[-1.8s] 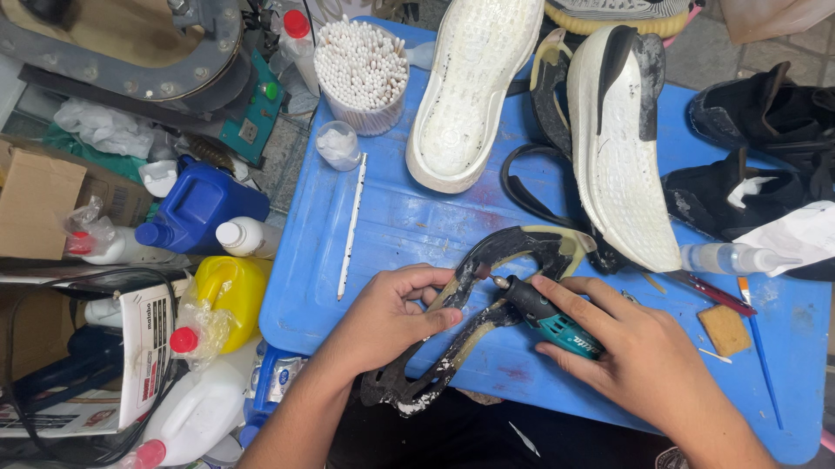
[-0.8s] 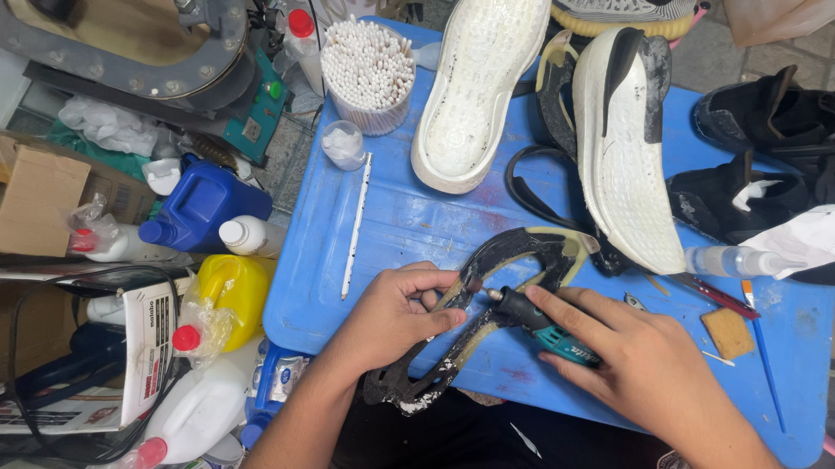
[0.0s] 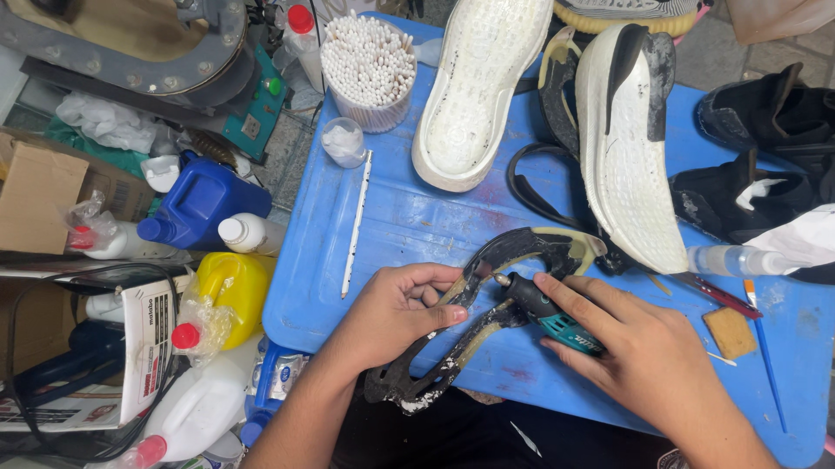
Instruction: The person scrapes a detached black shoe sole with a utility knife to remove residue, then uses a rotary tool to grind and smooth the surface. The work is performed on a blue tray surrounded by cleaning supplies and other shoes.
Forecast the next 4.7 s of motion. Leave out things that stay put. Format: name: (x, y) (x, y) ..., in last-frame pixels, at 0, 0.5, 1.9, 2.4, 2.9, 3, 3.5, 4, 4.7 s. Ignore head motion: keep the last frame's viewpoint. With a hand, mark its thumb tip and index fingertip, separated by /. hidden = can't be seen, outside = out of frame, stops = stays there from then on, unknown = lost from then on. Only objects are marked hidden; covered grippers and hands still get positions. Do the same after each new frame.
left hand: (463, 317)/(469, 279) (463, 316)/(472, 282) (450, 302)/(466, 271) (463, 305)/(475, 267) (464, 306)/(475, 266) (464, 308)/(473, 268) (460, 318)/(477, 267) stops
right hand: (545, 349)/(536, 271) (547, 360)/(529, 286) (545, 346)/(527, 274) (529, 351)/(536, 267) (535, 358)/(534, 276) (535, 361)/(532, 279) (552, 368)/(538, 285) (560, 361)/(546, 285) (552, 368)/(536, 292)

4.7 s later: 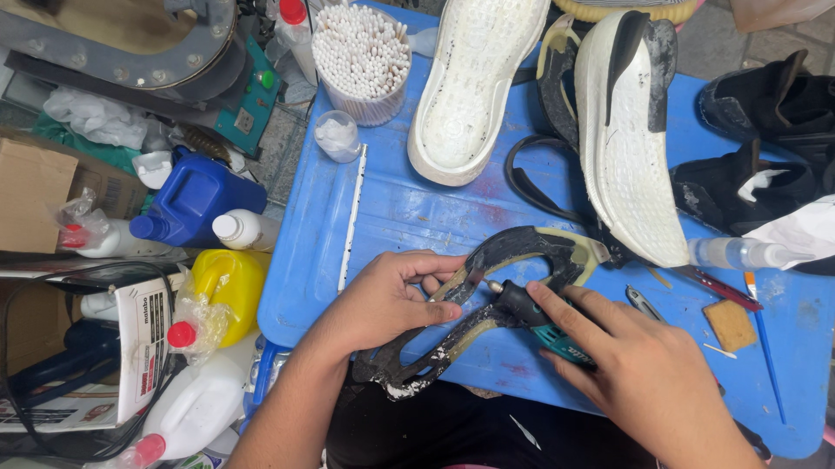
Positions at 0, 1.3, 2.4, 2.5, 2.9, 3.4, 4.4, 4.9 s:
teal and black rotary tool: (552, 330) (584, 331) (569, 326) (566, 326) (559, 335) (556, 338) (554, 345) (560, 333)
left hand: (458, 317)/(475, 265) (476, 261)/(476, 269) (471, 249)/(477, 261) stops
right hand: (551, 364)/(535, 288) (563, 355)/(577, 279) (546, 350)/(569, 274) (545, 351)/(568, 275) (537, 357)/(556, 282) (535, 366)/(543, 285) (539, 373)/(533, 299) (548, 363)/(540, 285)

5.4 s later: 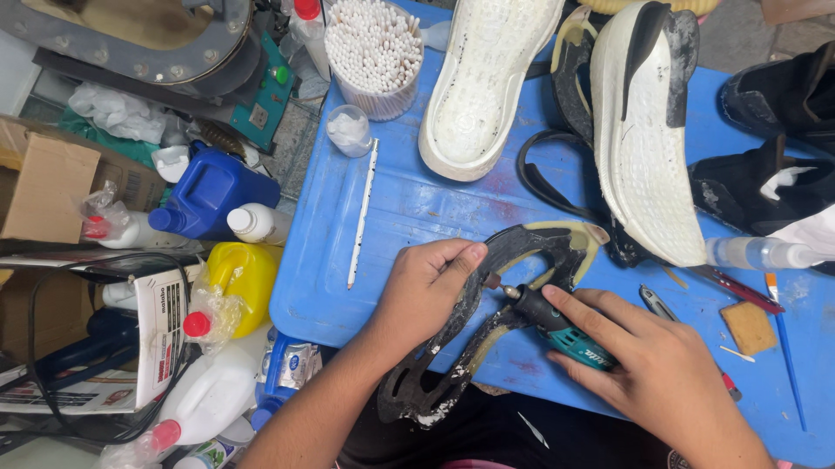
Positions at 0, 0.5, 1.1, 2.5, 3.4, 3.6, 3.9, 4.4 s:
teal and black rotary tool: (569, 336) (569, 344) (564, 349) (572, 345) (570, 352) (586, 337) (573, 341) (565, 353)
right hand: (556, 364)/(546, 289) (557, 370)/(544, 300) (553, 378)/(541, 308) (567, 377)/(546, 307) (565, 382)/(545, 307) (575, 369)/(557, 294) (567, 369)/(549, 301) (561, 384)/(542, 312)

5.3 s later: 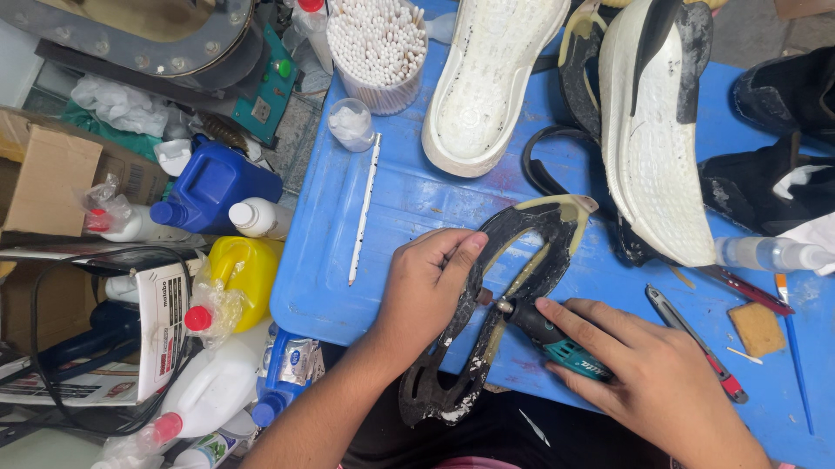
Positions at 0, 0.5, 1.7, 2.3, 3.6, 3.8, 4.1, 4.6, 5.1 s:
black cut-out shoe outsole: (492, 309) (492, 308) (495, 306) (495, 305) (487, 288) stops
teal and black rotary tool: (561, 345) (556, 350) (558, 351) (559, 349) (565, 344) (548, 340) (545, 338) (538, 347) (534, 360)
left hand: (482, 242)/(492, 248) (480, 239)/(489, 245) (483, 239)/(492, 247) (482, 240)/(490, 245) (474, 246)/(466, 240) (470, 243)/(463, 245) stops
right hand: (557, 375)/(541, 307) (551, 376)/(538, 308) (552, 379)/(535, 309) (550, 379)/(534, 310) (557, 371)/(542, 302) (548, 367)/(522, 296) (546, 361)/(519, 296) (545, 375)/(514, 308) (541, 384)/(510, 318)

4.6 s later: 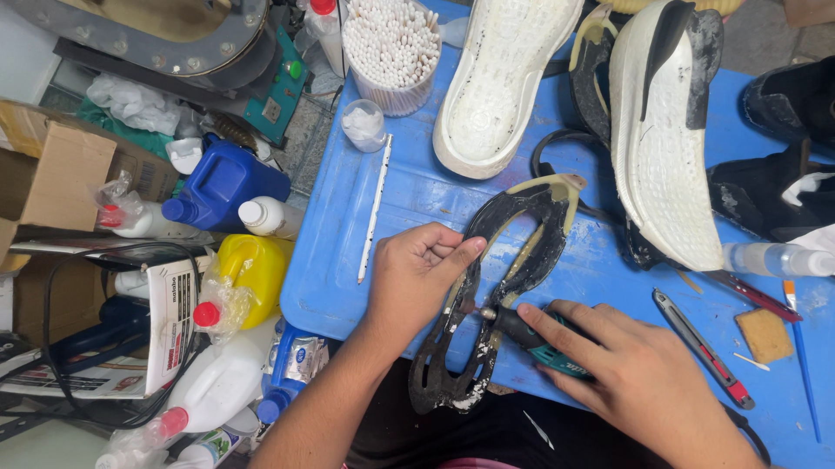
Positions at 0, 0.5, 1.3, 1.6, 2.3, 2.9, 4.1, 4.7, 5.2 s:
black cut-out shoe outsole: (492, 292) (492, 292) (496, 295) (495, 293) (499, 289) (489, 284) (505, 266) stops
teal and black rotary tool: (545, 349) (541, 363) (554, 340) (546, 351) (570, 361) (570, 362) (553, 341) (555, 336) (550, 340)
left hand: (480, 245)/(475, 252) (481, 247)/(473, 252) (484, 248)/(476, 256) (484, 248)/(476, 256) (483, 263)/(480, 226) (475, 290)/(472, 275) (491, 258)/(481, 262) (490, 259)/(482, 262) (490, 261)/(484, 256)
right hand: (552, 377)/(522, 310) (548, 387)/(518, 320) (562, 370)/(534, 304) (558, 386)/(525, 314) (569, 387)/(548, 318) (571, 389)/(547, 322) (559, 365)/(519, 295) (563, 362)/(528, 295) (561, 365)/(522, 299)

